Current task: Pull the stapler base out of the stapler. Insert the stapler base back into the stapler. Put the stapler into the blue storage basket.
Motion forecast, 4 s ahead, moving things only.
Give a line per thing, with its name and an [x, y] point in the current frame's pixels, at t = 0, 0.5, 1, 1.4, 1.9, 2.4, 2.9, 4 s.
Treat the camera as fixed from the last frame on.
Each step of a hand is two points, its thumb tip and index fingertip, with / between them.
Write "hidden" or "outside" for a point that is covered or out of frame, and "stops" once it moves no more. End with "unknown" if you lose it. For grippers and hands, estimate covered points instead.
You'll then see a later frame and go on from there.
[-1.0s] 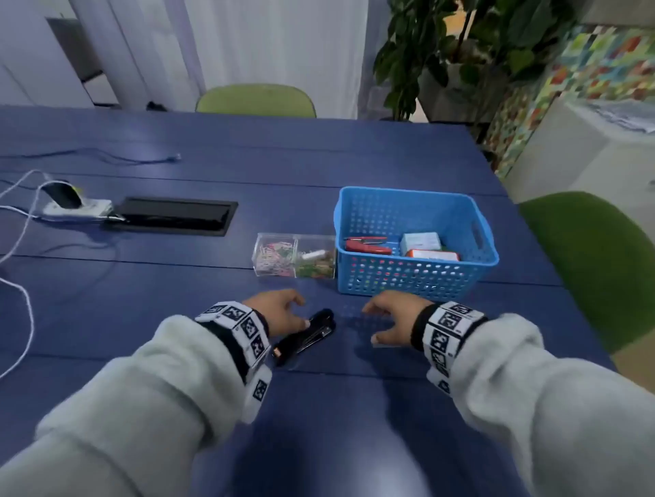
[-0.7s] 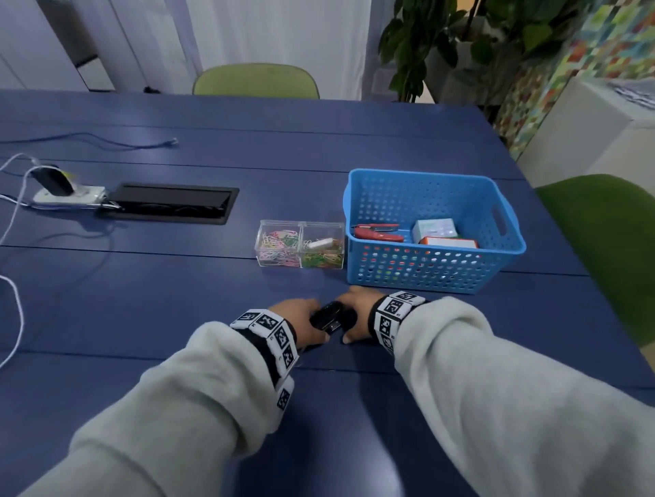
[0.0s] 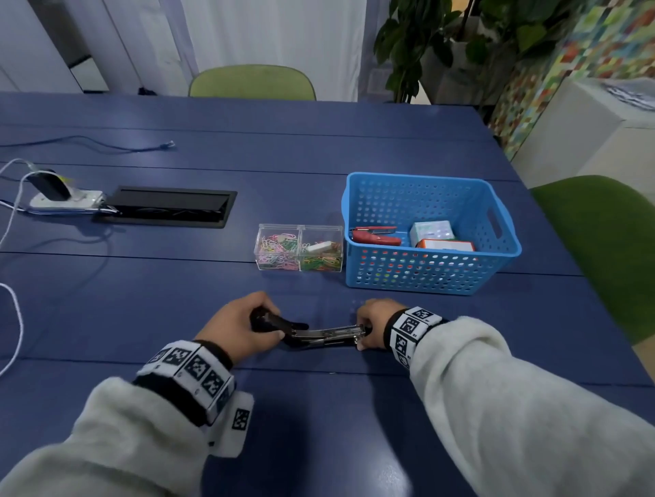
black stapler: [310, 332] [315, 336] [331, 339] [330, 340] [321, 342] [319, 342] [312, 337] [355, 320]
silver strip of staples: hidden hidden [398, 340] [372, 325] [345, 333] [341, 334] hidden hidden
left hand: [281, 335]/[277, 320] [282, 349]/[294, 323] [292, 344]/[331, 324] [292, 344]/[330, 324] [292, 344]/[330, 324] [293, 343]/[330, 325] [276, 352]/[278, 327] [351, 329]/[358, 301]
right hand: [356, 346]/[362, 328] [356, 346]/[363, 330] [400, 352]/[398, 333] [380, 332]/[381, 326] [347, 335]/[345, 333] [347, 336]/[345, 334] [355, 341]/[357, 331] [354, 301]/[361, 312]

